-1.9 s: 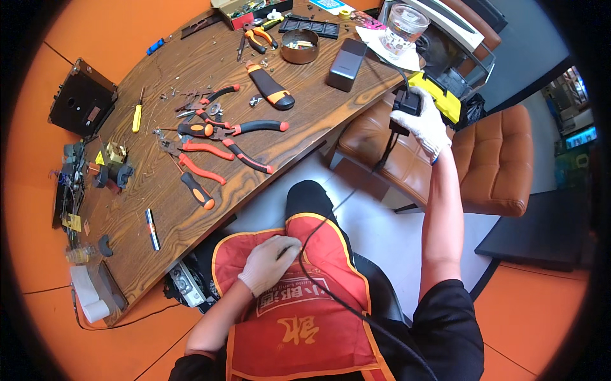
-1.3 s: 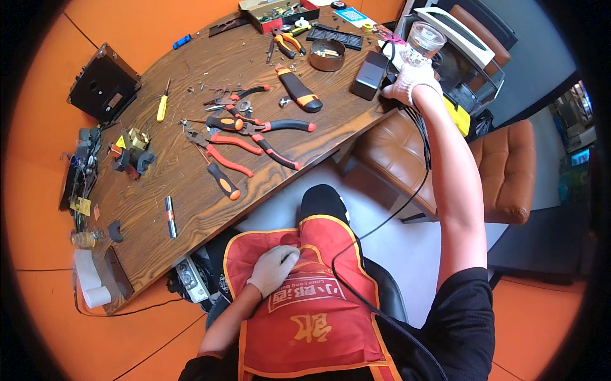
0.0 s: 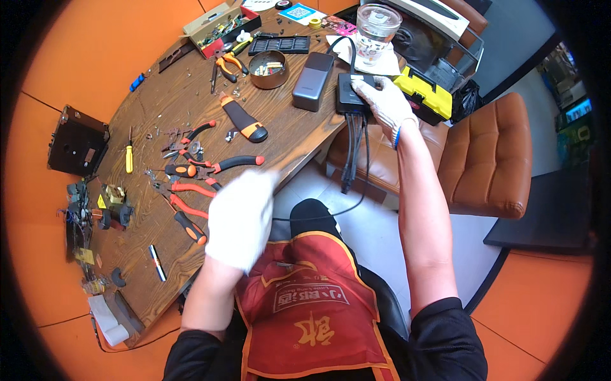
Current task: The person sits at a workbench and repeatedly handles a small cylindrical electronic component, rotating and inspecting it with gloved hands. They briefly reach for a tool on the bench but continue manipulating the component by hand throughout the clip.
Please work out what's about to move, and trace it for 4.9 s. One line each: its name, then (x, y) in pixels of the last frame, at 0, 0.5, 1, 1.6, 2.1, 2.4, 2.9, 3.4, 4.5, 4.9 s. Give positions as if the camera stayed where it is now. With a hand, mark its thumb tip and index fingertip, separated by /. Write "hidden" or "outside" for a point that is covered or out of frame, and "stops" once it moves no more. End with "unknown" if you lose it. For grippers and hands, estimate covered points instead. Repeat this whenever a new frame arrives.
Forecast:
black electronics box with cables: (354, 94) (345, 91) (336, 78) (324, 64) stops
dark gray power bank: (312, 81) (314, 71) (306, 69) (291, 77) stops
dark rod with copper wire coil: (158, 263) (158, 263) (158, 263) (158, 263) (158, 263) (160, 251) (184, 278) (236, 316) (245, 353) (246, 348)
left hand: (271, 189)/(274, 175) (317, 109)/(318, 80) (315, 99)/(299, 69) (304, 113)/(278, 88) (185, 283)/(170, 276) (165, 259)/(161, 264) (188, 293)/(182, 288) (235, 331)/(230, 324) (248, 362)/(242, 352) (254, 360)/(244, 345)
right hand: (353, 82)/(365, 83) (350, 109)/(363, 92) (336, 93)/(349, 90) (326, 76)/(339, 66) (390, 145)/(390, 135) (354, 226)/(352, 221) (302, 275)/(301, 264) (249, 318)/(242, 310) (257, 361)/(245, 353) (256, 355)/(248, 349)

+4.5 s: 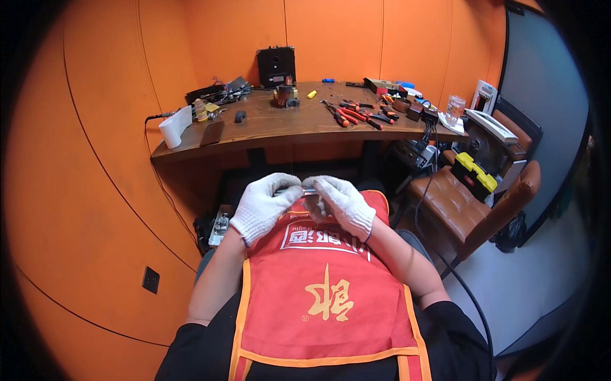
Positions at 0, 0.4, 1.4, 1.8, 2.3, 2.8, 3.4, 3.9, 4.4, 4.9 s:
dark rod with copper wire coil: (298, 190) (296, 197) (301, 190) (302, 185) (302, 183) (298, 175) (297, 175) (301, 178) (305, 186) (304, 189)
left hand: (298, 190)/(298, 186) (300, 200)/(295, 197) (290, 183)/(297, 184) (286, 178)/(295, 181) (286, 176)/(294, 175) (279, 171)/(288, 167) (282, 172)/(289, 167) (289, 176)/(294, 171) (297, 188)/(299, 176) (299, 188)/(303, 177)
right hand: (315, 185)/(305, 183) (308, 197)/(300, 195) (314, 186)/(308, 178) (314, 184)/(309, 173) (312, 181)/(306, 175) (305, 173)/(299, 167) (307, 175)/(304, 163) (312, 176)/(306, 170) (321, 175)/(308, 180) (315, 183)/(310, 182)

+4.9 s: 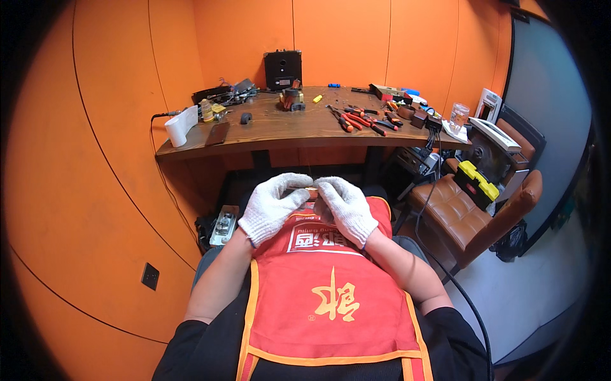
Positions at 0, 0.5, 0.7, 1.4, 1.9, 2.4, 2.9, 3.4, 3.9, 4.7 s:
dark rod with copper wire coil: (309, 192) (313, 193) (314, 191) (313, 199) (302, 204) (301, 206) (304, 204) (310, 205) (303, 204) (299, 207)
left hand: (305, 192)/(308, 181) (303, 187)/(310, 185) (305, 190)/(309, 187) (308, 198)/(312, 195) (296, 209)/(300, 209) (289, 202)/(296, 205) (294, 204)/(299, 205) (299, 204)/(303, 198) (297, 205)/(302, 197) (289, 204)/(297, 203)
right hand: (320, 188)/(315, 186) (323, 187)/(319, 185) (323, 186)/(317, 184) (319, 195)/(314, 196) (308, 197)/(305, 200) (311, 199)/(304, 194) (315, 199)/(308, 193) (319, 199)/(313, 202) (316, 195)/(311, 198) (310, 204)/(304, 197)

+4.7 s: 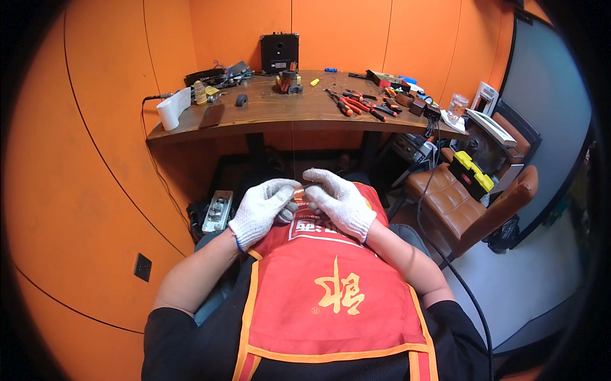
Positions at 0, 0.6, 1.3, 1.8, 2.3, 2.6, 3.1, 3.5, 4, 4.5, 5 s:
dark rod with copper wire coil: (299, 191) (295, 188) (292, 185) (288, 182) (284, 178) (288, 180) (299, 184) (309, 180) (314, 178) (319, 175) (322, 169)
left hand: (288, 189)/(296, 188) (280, 186)/(290, 185) (274, 184)/(285, 185) (272, 182)/(280, 175) (265, 178)/(272, 169) (269, 181)/(278, 175) (281, 182)/(290, 179) (294, 177)/(303, 174) (298, 175)/(307, 172) (302, 172)/(308, 174) (308, 166)/(315, 161)
right hand: (311, 188)/(304, 181) (311, 188)/(305, 184) (308, 185)/(304, 175) (303, 178)/(298, 172) (302, 177)/(296, 172) (303, 180)/(302, 170) (310, 185)/(307, 178) (326, 176)/(319, 176) (329, 171)/(322, 169) (333, 176)/(325, 167) (340, 163)/(329, 170)

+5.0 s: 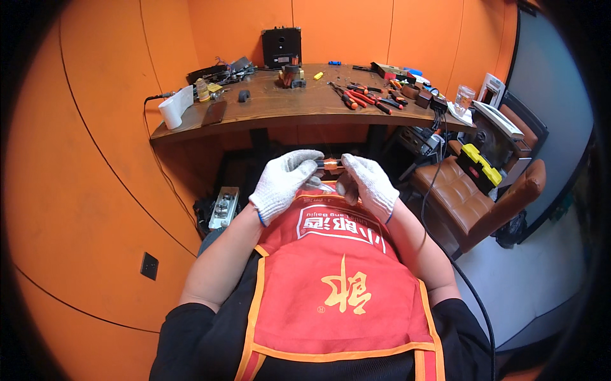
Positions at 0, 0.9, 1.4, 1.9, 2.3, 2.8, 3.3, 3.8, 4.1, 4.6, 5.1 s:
dark rod with copper wire coil: (327, 164) (323, 165) (316, 168) (313, 171) (309, 180) (308, 184) (307, 188) (308, 187) (310, 186) (313, 193) (310, 188)
left hand: (313, 162)/(320, 156) (307, 160)/(315, 157) (301, 161)/(311, 167) (300, 167)/(308, 170) (301, 173)/(307, 179) (305, 186)/(307, 182) (296, 180)/(302, 190) (300, 191)/(306, 183) (296, 187)/(305, 180) (301, 190)/(309, 186) (297, 188)/(306, 184)
right hand: (345, 158)/(334, 165) (339, 161)/(333, 156) (334, 164)/(326, 159) (327, 173)/(322, 161) (324, 181)/(319, 168) (322, 174)/(313, 175) (319, 190)/(312, 181) (322, 183)/(314, 180) (323, 183)/(315, 179) (323, 184)/(319, 182) (323, 186)/(320, 179)

